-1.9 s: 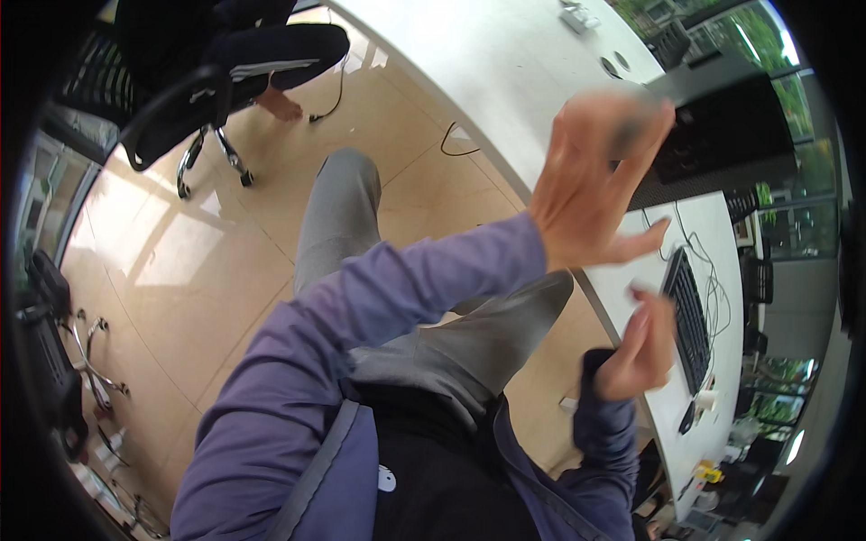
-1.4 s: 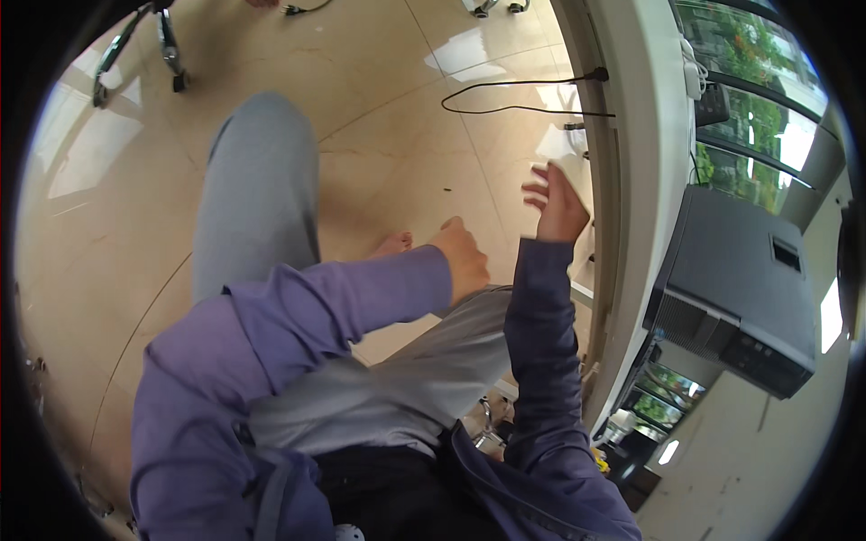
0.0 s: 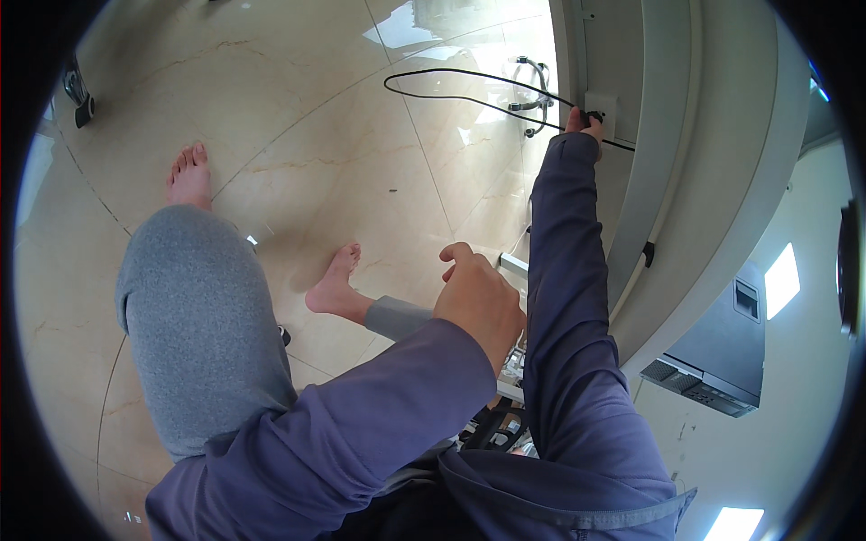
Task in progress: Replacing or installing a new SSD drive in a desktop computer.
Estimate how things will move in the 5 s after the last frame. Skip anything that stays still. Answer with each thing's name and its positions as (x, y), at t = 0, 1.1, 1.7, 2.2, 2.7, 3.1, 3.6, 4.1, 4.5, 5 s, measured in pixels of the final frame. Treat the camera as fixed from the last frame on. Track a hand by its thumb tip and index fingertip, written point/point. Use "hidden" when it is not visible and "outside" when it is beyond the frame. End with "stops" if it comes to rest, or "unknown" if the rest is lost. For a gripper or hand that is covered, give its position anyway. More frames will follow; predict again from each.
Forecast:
black power cord with plug: (386, 83) (397, 71) (403, 60) (410, 58) hidden hidden hidden hidden hidden hidden
left hand: (470, 320)/(466, 315) (464, 332)/(458, 322) (457, 320)/(451, 316) (428, 295)/(428, 284) (350, 290)/(351, 274) (297, 325)/(309, 312) (298, 323)/(304, 309) (294, 316)/(304, 305) (298, 315)/(306, 302) (470, 399)/(494, 386)
right hand: (593, 117)/(588, 118) (611, 112)/(602, 113) (610, 113)/(599, 109) (412, 197)/(389, 198) (312, 339)/(312, 315) (303, 351)/(309, 331) (299, 348)/(304, 330) (298, 343)/(302, 328) (301, 339)/(304, 327) (449, 402)/(447, 390)

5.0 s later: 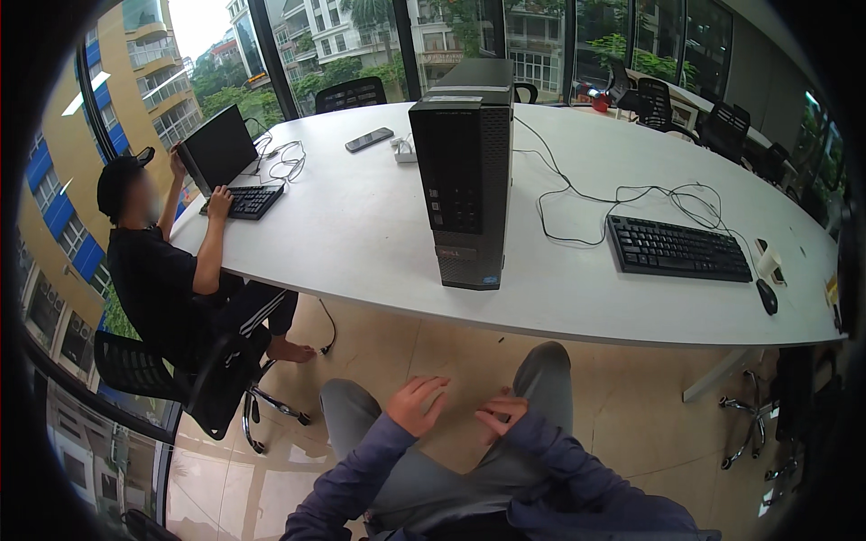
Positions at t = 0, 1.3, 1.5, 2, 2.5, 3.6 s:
left hand: (445, 398)/(449, 381) (363, 530)/(363, 540) (361, 510)/(369, 530) (364, 495)/(373, 513) (380, 497)/(372, 502) outside
right hand: (480, 416)/(483, 410) (606, 508)/(622, 507) (610, 497)/(623, 493) (610, 476)/(621, 479) (596, 435)/(601, 433) (545, 419)/(544, 417)

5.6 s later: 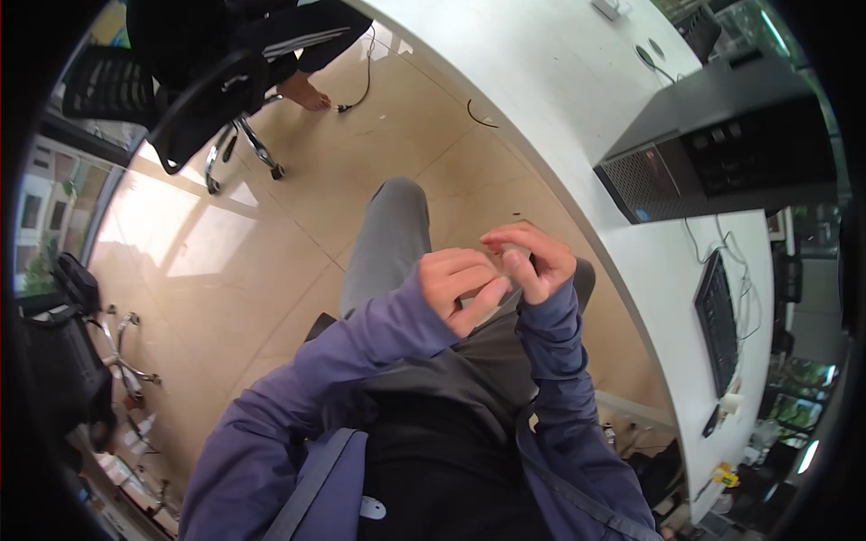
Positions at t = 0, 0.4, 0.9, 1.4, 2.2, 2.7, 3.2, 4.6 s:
black power cord with plug: (470, 111) (470, 111) (467, 116) (491, 114) (486, 119) (462, 130) (474, 142) hidden
left hand: (494, 282)/(497, 286) (493, 279)/(485, 282) (461, 274)/(455, 275) (451, 259)/(447, 259) (440, 253)/(440, 247) (427, 257)/(426, 250) (430, 251)/(428, 242) (418, 235)/(422, 224)
right hand: (503, 254)/(497, 239) (533, 162)/(530, 164) (542, 54)/(554, 56) (622, 60)/(611, 67) (616, 67)/(604, 66) (531, 139)/(532, 141) (564, 63)/(551, 65) (484, 180)/(485, 181)

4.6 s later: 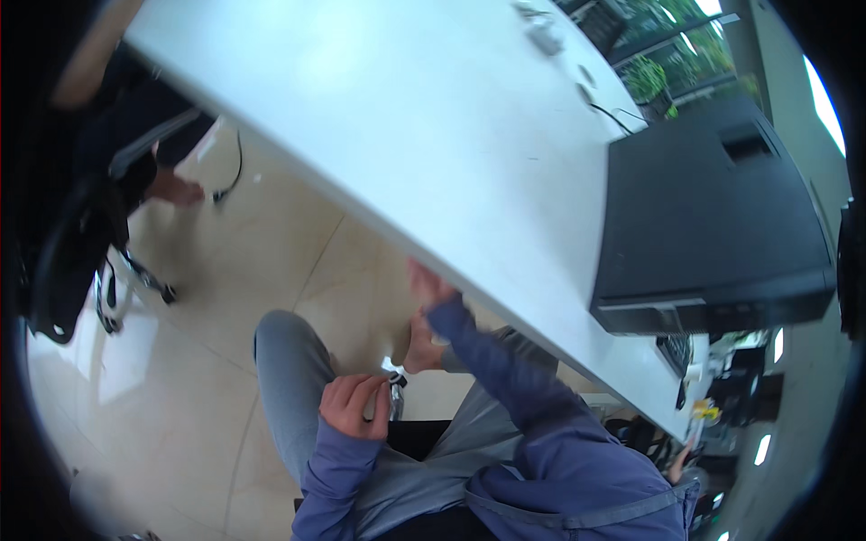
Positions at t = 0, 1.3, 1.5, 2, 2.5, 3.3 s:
black desktop computer tower: (710, 223) (682, 159) (665, 143) (574, 119) (588, 124) (567, 126)
left hand: (380, 389)/(381, 379) (574, 320)/(665, 225) (566, 334)/(552, 200) (594, 335)/(664, 225) (601, 325)/(631, 206) (602, 321)/(623, 199)
right hand: (415, 272)/(413, 268) (660, 193)/(640, 203) (613, 137)/(597, 156) (600, 140)/(593, 145) (605, 144)/(597, 149) (605, 154)/(604, 171)

